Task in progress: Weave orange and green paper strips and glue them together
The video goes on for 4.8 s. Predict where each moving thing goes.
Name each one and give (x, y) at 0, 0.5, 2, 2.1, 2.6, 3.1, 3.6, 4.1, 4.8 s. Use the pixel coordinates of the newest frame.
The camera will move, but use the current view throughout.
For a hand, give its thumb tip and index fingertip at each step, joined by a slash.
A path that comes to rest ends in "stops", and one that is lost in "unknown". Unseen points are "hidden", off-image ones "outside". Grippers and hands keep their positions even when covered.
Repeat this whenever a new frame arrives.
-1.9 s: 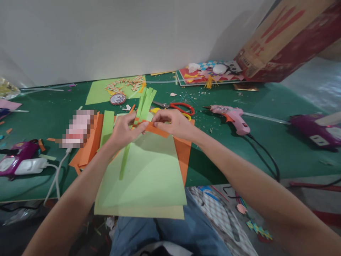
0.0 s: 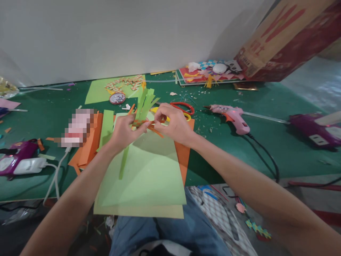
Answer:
left hand: (149, 123)/(145, 129) (147, 120)/(143, 127) (149, 120)/(147, 128) (149, 119)/(146, 126) (147, 112)/(138, 125) (149, 116)/(137, 128) (150, 116)/(138, 128) (149, 118)/(136, 128) (149, 118)/(140, 129)
right hand: (156, 122)/(161, 123) (153, 121)/(157, 124) (155, 110)/(156, 116) (150, 118)/(152, 124) (150, 124)/(156, 130) (150, 123)/(155, 129) (155, 123)/(157, 127) (160, 121)/(158, 124) (156, 122)/(157, 125)

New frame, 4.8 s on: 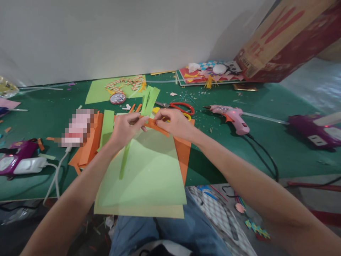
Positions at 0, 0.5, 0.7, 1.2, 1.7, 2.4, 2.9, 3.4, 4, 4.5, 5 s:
right hand: (157, 122)/(157, 125) (159, 121)/(155, 125) (155, 120)/(157, 125) (159, 122)/(156, 125) (153, 121)/(157, 125) (149, 121)/(156, 127) (153, 121)/(155, 128) (156, 123)/(155, 129) stops

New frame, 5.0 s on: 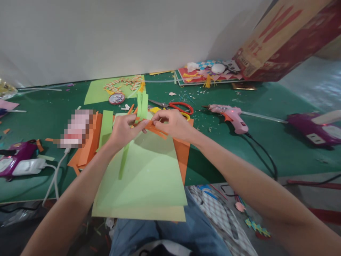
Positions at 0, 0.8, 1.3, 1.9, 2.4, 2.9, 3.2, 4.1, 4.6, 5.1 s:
woven green and orange paper strips: (143, 118) (144, 118) (144, 117) (143, 117) (143, 116) (143, 117) (143, 117) (145, 116) (146, 116) (132, 107)
left hand: (149, 121)/(140, 130) (149, 121)/(141, 129) (149, 121)/(142, 129) (148, 121)/(144, 128) (147, 120)/(145, 129) (147, 120)/(143, 128) (147, 120)/(143, 129) (148, 117)/(136, 130) (148, 117)/(136, 130) (134, 106)/(128, 120)
right hand: (155, 123)/(153, 128) (153, 123)/(153, 127) (155, 123)/(153, 127) (155, 119)/(153, 124) (156, 117)/(155, 119) (164, 102)/(164, 118) (158, 108)/(156, 110) (148, 128)/(160, 132) (148, 128)/(163, 133) (150, 124)/(159, 132)

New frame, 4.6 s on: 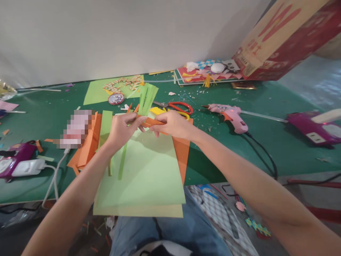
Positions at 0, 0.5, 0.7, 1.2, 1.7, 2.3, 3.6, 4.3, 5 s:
woven green and orange paper strips: (145, 116) (131, 107) (128, 106) (149, 119) (151, 118) (152, 118) (152, 118) (152, 119) (152, 121)
left hand: (147, 117)/(135, 130) (133, 106)/(128, 120) (130, 104)/(125, 117) (150, 123)/(139, 132) (153, 128)/(142, 117) (155, 127)/(145, 116) (153, 128)/(148, 114) (152, 128)/(148, 116) (147, 120)/(146, 127)
right hand: (147, 128)/(162, 133) (149, 124)/(158, 132) (153, 114)/(157, 124) (156, 108)/(157, 113) (149, 117)/(162, 122) (149, 116)/(160, 121) (147, 119)/(156, 122) (147, 119)/(154, 122) (146, 126)/(151, 127)

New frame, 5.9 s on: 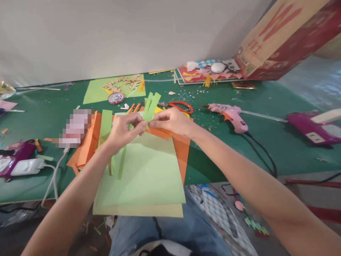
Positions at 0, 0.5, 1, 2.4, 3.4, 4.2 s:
woven green and orange paper strips: (149, 122) (149, 122) (150, 124) (149, 127) (136, 108) (137, 108)
left hand: (145, 122)/(141, 131) (148, 125)/(142, 134) (148, 125)/(140, 134) (147, 128)/(138, 137) (134, 109)/(128, 120) (137, 109)/(132, 120)
right hand: (146, 126)/(153, 129) (147, 127)/(154, 129) (147, 125)/(154, 128) (154, 107)/(161, 113) (145, 120)/(148, 130) (159, 98)/(166, 111)

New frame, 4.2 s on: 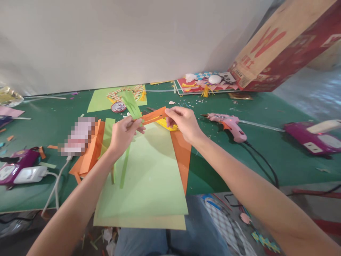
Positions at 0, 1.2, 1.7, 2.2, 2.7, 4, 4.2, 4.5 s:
woven green and orange paper strips: (141, 118) (150, 130) (155, 138) (156, 140) (157, 141) (133, 114) (130, 114) (138, 121)
left hand: (141, 119)/(136, 129) (152, 134)/(142, 141) (155, 136)/(146, 144) (156, 138)/(143, 145) (158, 139)/(142, 146) (135, 114)/(129, 127) (131, 112)/(125, 125) (140, 121)/(135, 127)
right hand: (162, 109)/(168, 121) (152, 129)/(154, 132) (152, 131)/(158, 134) (151, 134)/(154, 134) (155, 124)/(160, 128) (155, 123)/(155, 115) (153, 138)/(146, 141) (155, 145)/(144, 151)

